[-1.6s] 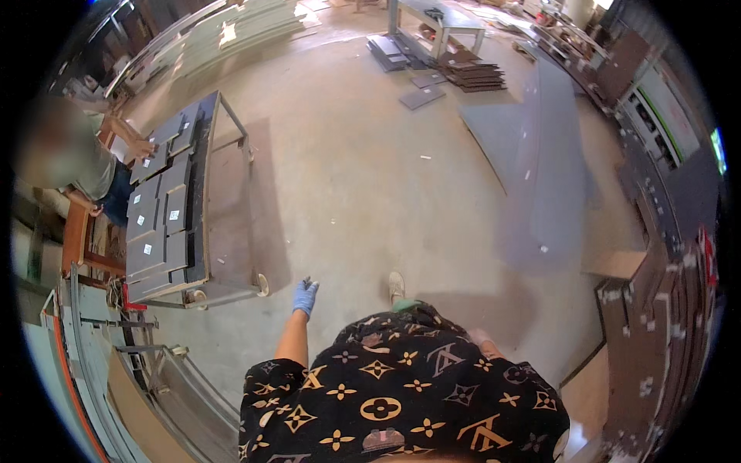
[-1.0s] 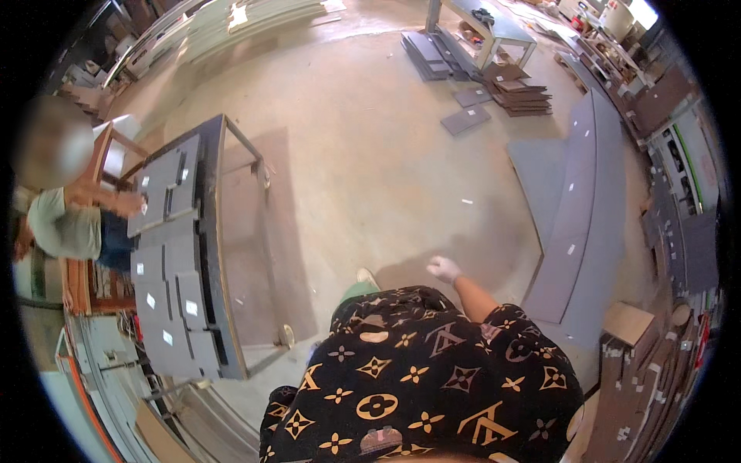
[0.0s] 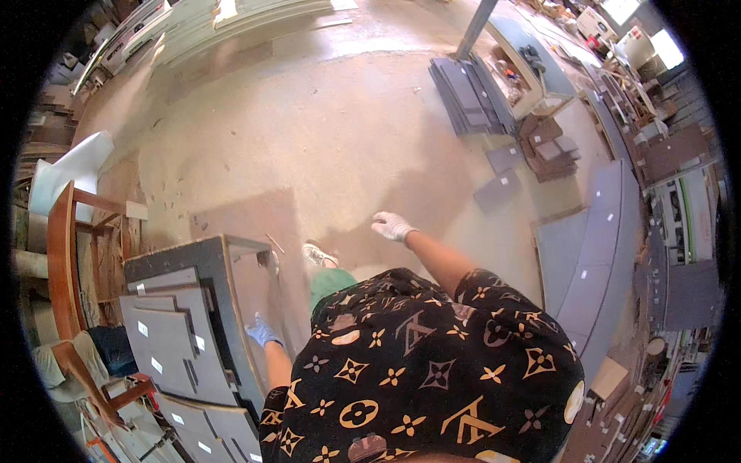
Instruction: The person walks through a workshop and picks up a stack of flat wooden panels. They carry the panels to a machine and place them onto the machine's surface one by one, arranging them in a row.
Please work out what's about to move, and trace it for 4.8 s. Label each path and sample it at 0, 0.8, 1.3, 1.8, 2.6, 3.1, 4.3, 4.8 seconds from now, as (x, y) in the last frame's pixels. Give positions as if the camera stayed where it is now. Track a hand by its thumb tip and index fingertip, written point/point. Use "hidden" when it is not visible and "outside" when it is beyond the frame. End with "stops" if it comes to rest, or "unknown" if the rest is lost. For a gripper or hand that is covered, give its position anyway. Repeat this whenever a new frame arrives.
wheeled cart loaded with gray panels: (197, 376) (213, 374) (204, 375) (220, 386) (216, 382) (216, 383) (208, 387) (220, 388)
left hand: (257, 314)/(249, 323) (235, 281)/(242, 306) (225, 265)/(244, 292) (258, 302)/(273, 292) (251, 293)/(261, 279) (250, 288)/(264, 273) (203, 260)/(232, 256) (202, 261)/(231, 255)
right hand: (375, 227)/(376, 221) (318, 146)/(321, 146) (212, 138)/(213, 138) (173, 185)/(175, 186) (141, 230)/(141, 233) (139, 265)/(136, 264) (136, 272)/(133, 275) (140, 272)/(133, 277)

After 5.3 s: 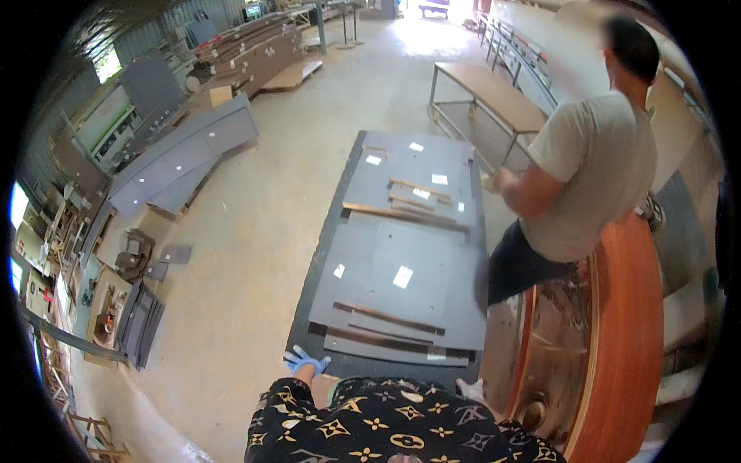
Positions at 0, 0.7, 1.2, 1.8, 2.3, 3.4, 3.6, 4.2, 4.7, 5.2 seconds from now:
wheeled cart loaded with gray panels: (399, 237) (408, 238) (410, 240) (416, 249) (422, 243) (422, 243) (411, 234) (395, 212) (388, 205) (378, 185)
right hand: (459, 382)/(483, 378) (457, 381)/(482, 380) (437, 382)/(459, 384) (419, 389)/(443, 395) (410, 381)/(425, 389) (360, 339)/(348, 349) (343, 324)/(331, 333) (305, 271)/(293, 281) (293, 230)/(284, 238) (283, 189)/(275, 193)

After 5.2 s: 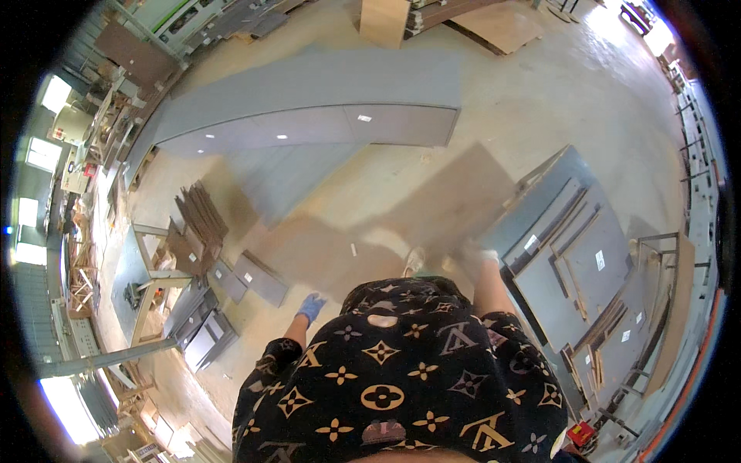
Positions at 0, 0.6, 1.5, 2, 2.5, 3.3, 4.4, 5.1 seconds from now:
wheeled cart loaded with gray panels: (573, 278) (568, 228) stops
left hand: (322, 302)/(315, 296) (311, 265)/(305, 261) (356, 155)/(349, 136) (351, 133)/(347, 115) (349, 127)/(348, 114) (347, 125)/(349, 116) (381, 132)/(371, 119) (310, 255)/(308, 260)
right hand: (493, 250)/(474, 242) (503, 233)/(495, 229) (395, 320)/(394, 323) (322, 335)/(316, 339) (321, 339)/(316, 341) (327, 335)/(322, 338) (363, 324)/(358, 329) (373, 316)/(371, 321)

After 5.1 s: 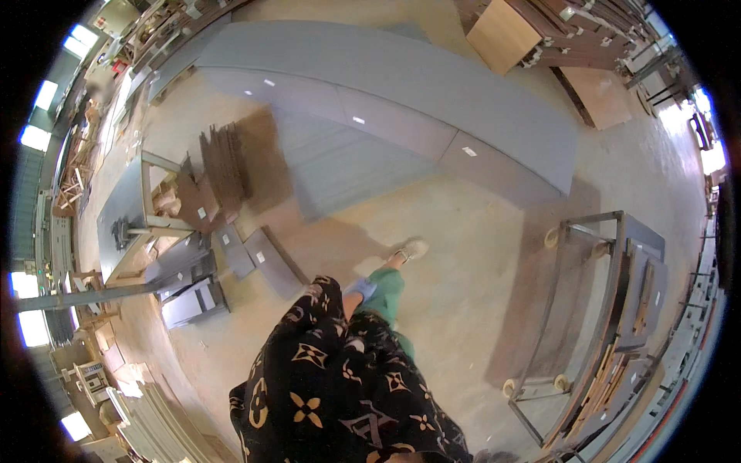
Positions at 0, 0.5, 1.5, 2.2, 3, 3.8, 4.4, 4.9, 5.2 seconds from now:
wheeled cart loaded with gray panels: (608, 330) (608, 330) (608, 330) (592, 319) (567, 332) (562, 325) (531, 370) (559, 362) (553, 359)
left hand: (377, 284)/(369, 286) (375, 290)/(371, 283) (476, 290)/(477, 277) (556, 252)/(523, 222) (530, 228)/(518, 196) (470, 205)/(471, 215) (263, 428)/(288, 419) (313, 428)/(337, 410) (318, 382)/(355, 366)
right hand: (423, 365)/(418, 367) (430, 377)/(428, 375) (407, 394)/(406, 394) (428, 388)/(427, 387) (464, 414)/(459, 396) (440, 343)/(436, 337) outside outside outside

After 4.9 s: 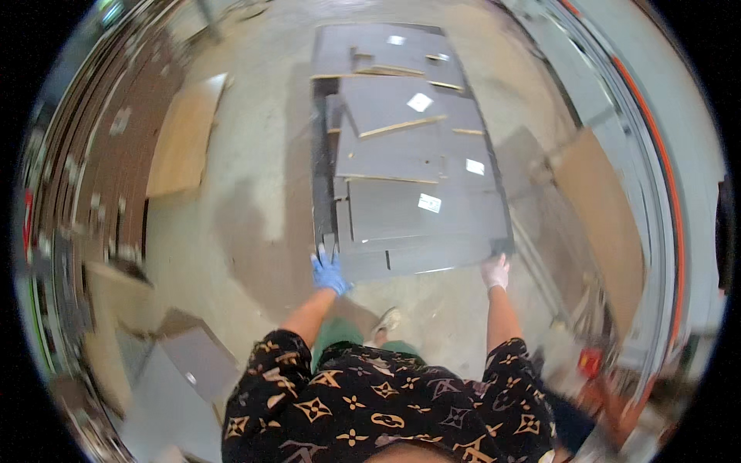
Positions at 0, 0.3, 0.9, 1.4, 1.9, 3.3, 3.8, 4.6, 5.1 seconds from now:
wheeled cart loaded with gray panels: (399, 139) (390, 134) (382, 121) (380, 126) (369, 109) (375, 123) (382, 134) (371, 153) (381, 154)
left hand: (352, 287)/(335, 249) (306, 244)/(301, 203) (289, 236)/(282, 190) (285, 233)/(282, 191) (275, 207)/(273, 168) (273, 201)/(278, 163) (273, 217)/(277, 178) (277, 244)/(277, 204) (277, 252)/(275, 210)
right hand: (483, 262)/(504, 254) (452, 257)/(477, 232) (447, 255)/(468, 228) (437, 258)/(449, 227) (405, 225)/(427, 214) (408, 238)/(409, 243) (412, 256)/(412, 259) (415, 264)/(417, 266) (419, 266)/(422, 268)

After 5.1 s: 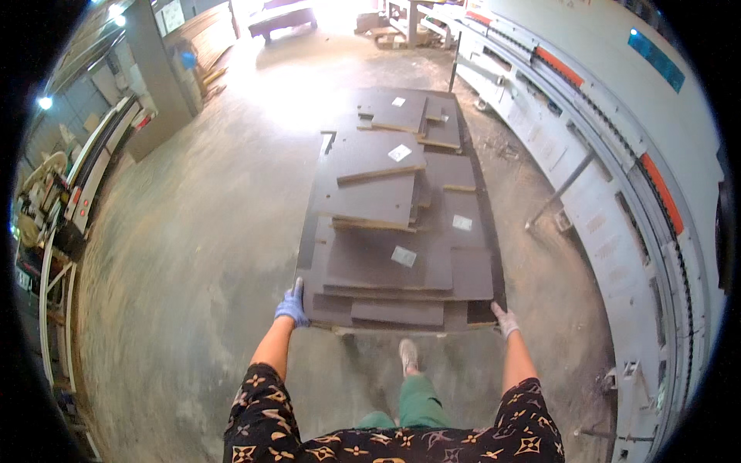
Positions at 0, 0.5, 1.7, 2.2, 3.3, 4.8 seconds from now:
wheeled cart loaded with gray panels: (397, 197) (388, 204) (316, 250) (342, 197) (339, 152) (341, 175)
left hand: (303, 327)/(291, 281) (299, 335)/(286, 288) (141, 456)/(131, 452) (161, 244)/(154, 238) (258, 124)/(260, 122) (381, 165)/(372, 174)
right hand: (485, 305)/(492, 307) (487, 315)/(491, 316) (331, 437)/(341, 443) (294, 267)/(293, 287) (272, 167)/(268, 183) (306, 154)/(301, 164)

